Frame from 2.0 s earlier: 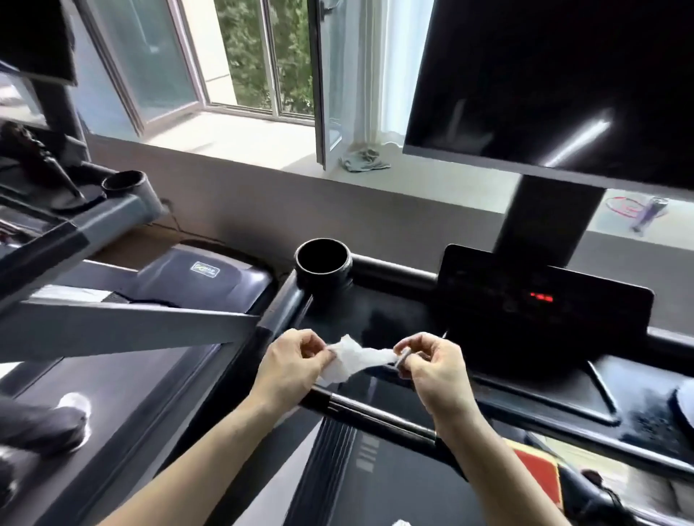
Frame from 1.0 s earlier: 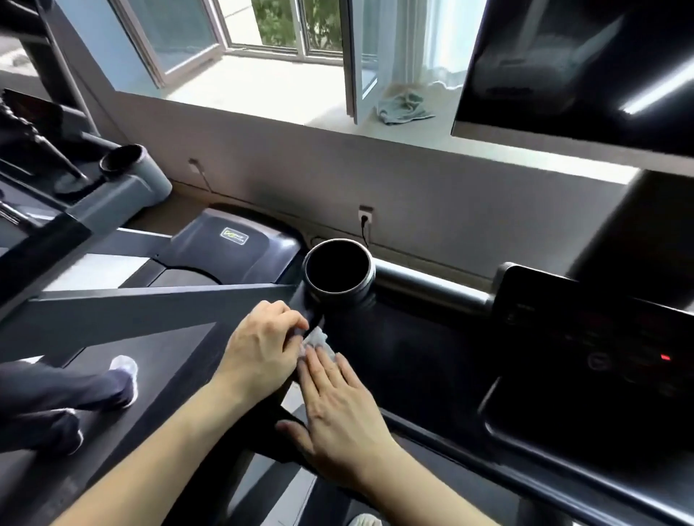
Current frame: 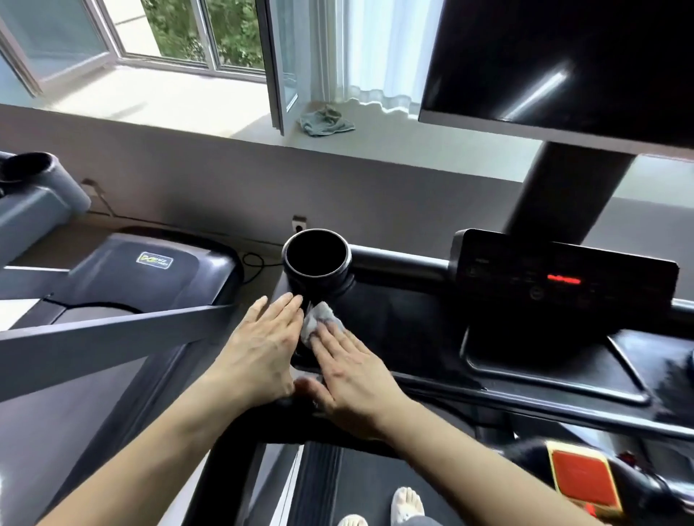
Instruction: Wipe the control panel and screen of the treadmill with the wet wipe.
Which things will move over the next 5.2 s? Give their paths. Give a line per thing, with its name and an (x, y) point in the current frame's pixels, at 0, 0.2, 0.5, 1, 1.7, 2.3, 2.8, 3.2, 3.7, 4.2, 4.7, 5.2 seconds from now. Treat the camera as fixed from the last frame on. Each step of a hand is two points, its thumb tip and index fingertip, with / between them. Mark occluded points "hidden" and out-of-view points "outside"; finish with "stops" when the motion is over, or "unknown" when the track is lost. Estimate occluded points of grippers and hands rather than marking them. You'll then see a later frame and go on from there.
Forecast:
white wet wipe: (320, 319) (367, 285) (328, 305) (353, 283) (382, 315) (394, 282) (362, 302) (444, 313) (468, 327) (363, 344) (350, 348) (488, 381)
left hand: (311, 376)/(297, 306) (321, 380)/(304, 303) (324, 368)/(308, 292) (334, 368)/(310, 294) (336, 368)/(315, 297) (335, 372)/(312, 300) (335, 374)/(312, 303) (335, 377)/(312, 305) (335, 374)/(312, 302) (334, 375)/(306, 308) (336, 372)/(311, 303) (334, 372)/(310, 300)
right hand: (298, 376)/(316, 327) (342, 323)/(366, 287) (308, 354)/(327, 308) (317, 324)/(345, 290) (393, 300)/(383, 297) (366, 312)/(388, 289) (326, 342)/(358, 306) (386, 336)/(433, 321) (428, 356)/(455, 328) (342, 394)/(352, 354) (324, 391)/(342, 344) (472, 414)/(476, 392)

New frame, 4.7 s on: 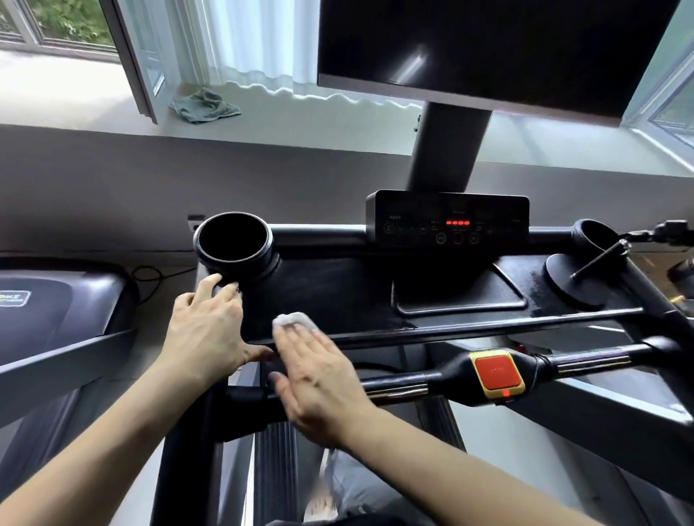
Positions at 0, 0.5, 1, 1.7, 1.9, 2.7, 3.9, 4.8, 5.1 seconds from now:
white wet wipe: (293, 322) (420, 319) (381, 322) (453, 312) (520, 307) (490, 292) (482, 287) (409, 256) (423, 256)
left hand: (284, 350)/(241, 290) (282, 350)/(239, 286) (289, 345)/(247, 282) (374, 307)/(353, 287) (378, 307)/(352, 289) (370, 290)/(349, 266) (368, 293)/(351, 271) (367, 291)/(353, 270) (360, 297)/(352, 271)
right hand: (276, 370)/(283, 322) (413, 351)/(411, 332) (376, 360)/(372, 334) (424, 342)/(441, 318) (494, 325)/(505, 314) (469, 315)/(477, 294) (448, 311)/(468, 290) (384, 291)/(391, 261) (411, 285)/(408, 257)

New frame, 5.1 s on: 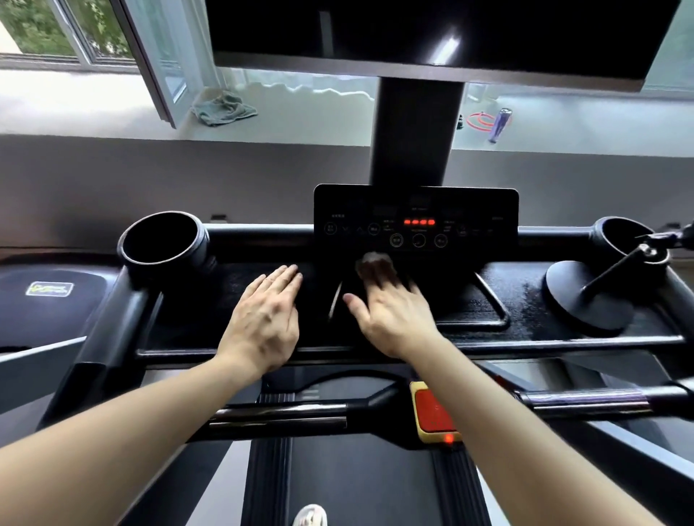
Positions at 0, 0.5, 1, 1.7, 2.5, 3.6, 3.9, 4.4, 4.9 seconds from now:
white wet wipe: (375, 261) (404, 269) (472, 278) (485, 284) (487, 320) (526, 316) (487, 269) (511, 295) (534, 324)
left hand: (292, 306)/(298, 275) (305, 298)/(299, 275) (301, 298)/(297, 276) (299, 298)/(297, 276) (300, 302)/(297, 278) (368, 299)/(350, 289) stops
right hand: (350, 295)/(364, 261) (349, 298)/(396, 265) (427, 304)/(468, 285) (443, 295)/(479, 299) (442, 356)/(482, 321) (516, 368)/(508, 315) (473, 304)/(470, 271) (507, 342)/(492, 298) (529, 380)/(515, 327)

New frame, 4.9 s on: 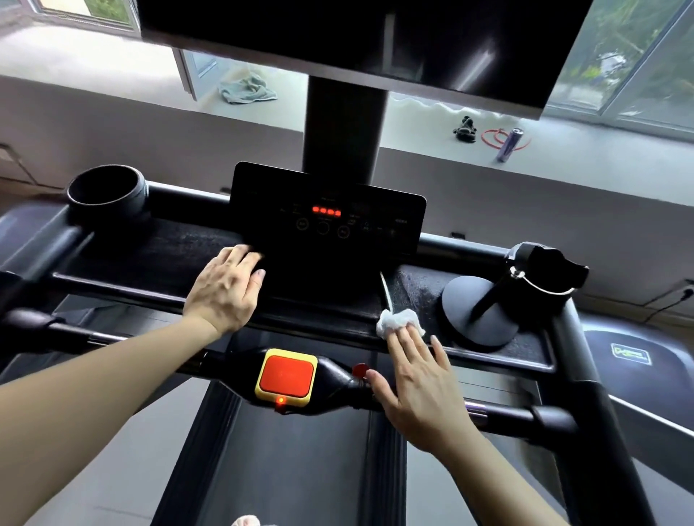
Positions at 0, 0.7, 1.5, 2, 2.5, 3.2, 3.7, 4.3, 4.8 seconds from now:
white wet wipe: (398, 321) (407, 328) (251, 244) (261, 243) (201, 230) (199, 277) (324, 308) (459, 341) (444, 289)
left hand: (260, 271)/(255, 261) (258, 270)/(255, 261) (180, 263)/(184, 244) (149, 287)/(157, 253) (76, 290)/(84, 265) (131, 277)/(154, 264) (314, 319)/(315, 318) (452, 336)/(442, 334) (430, 307)/(429, 311)
right hand: (370, 367)/(388, 323) (375, 362)/(399, 335) (222, 271)/(251, 249) (218, 272)/(265, 243) (166, 264)/(207, 231) (160, 321)/(198, 280) (317, 336)/(309, 323) (496, 378)/(487, 364) (545, 368)/(568, 355)

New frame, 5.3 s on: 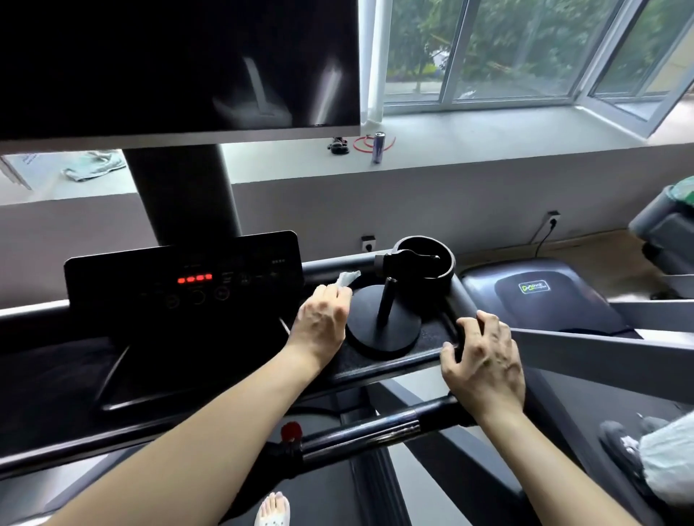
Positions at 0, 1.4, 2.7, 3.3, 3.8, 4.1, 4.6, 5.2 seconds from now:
white wet wipe: (346, 281) (339, 282) (281, 303) (346, 343) (415, 321) (416, 327) (414, 293) (416, 293)
left hand: (331, 311)/(338, 309) (365, 323)/(357, 288) (331, 348)/(294, 294) (360, 428)/(368, 364) (447, 399)/(445, 333) (435, 394)/(433, 342) (461, 357)/(426, 305) (463, 355)/(425, 312)
right hand: (450, 349)/(462, 330) (452, 347)/(462, 339) (450, 347)/(464, 338) (445, 340)/(459, 340) (461, 338)/(459, 338) (474, 339)/(463, 330) (466, 344)/(459, 344) (466, 343)/(459, 345)

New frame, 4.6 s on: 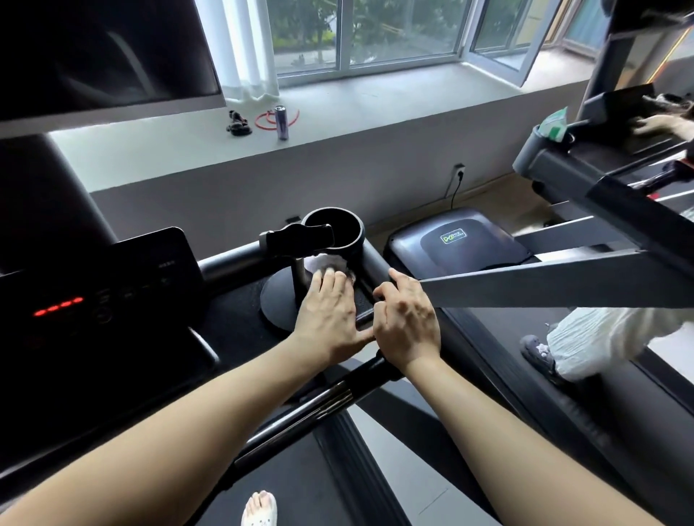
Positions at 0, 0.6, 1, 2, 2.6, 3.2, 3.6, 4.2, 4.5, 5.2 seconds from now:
white wet wipe: (327, 266) (329, 266) (342, 295) (302, 310) (256, 286) (274, 304) (270, 268) (288, 253) (286, 265) (286, 260)
left hand: (381, 317)/(343, 275) (381, 315)/(344, 282) (363, 361)/(346, 307) (358, 389)/(319, 315) (319, 336)/(279, 288) (299, 391)/(294, 310) (290, 348)/(294, 281) (307, 317)/(313, 264) (285, 278)/(287, 292) (283, 291)/(294, 287)
right hand: (383, 304)/(379, 305) (382, 303)/(379, 307) (380, 304)/(378, 309) (374, 308)/(379, 312) stops

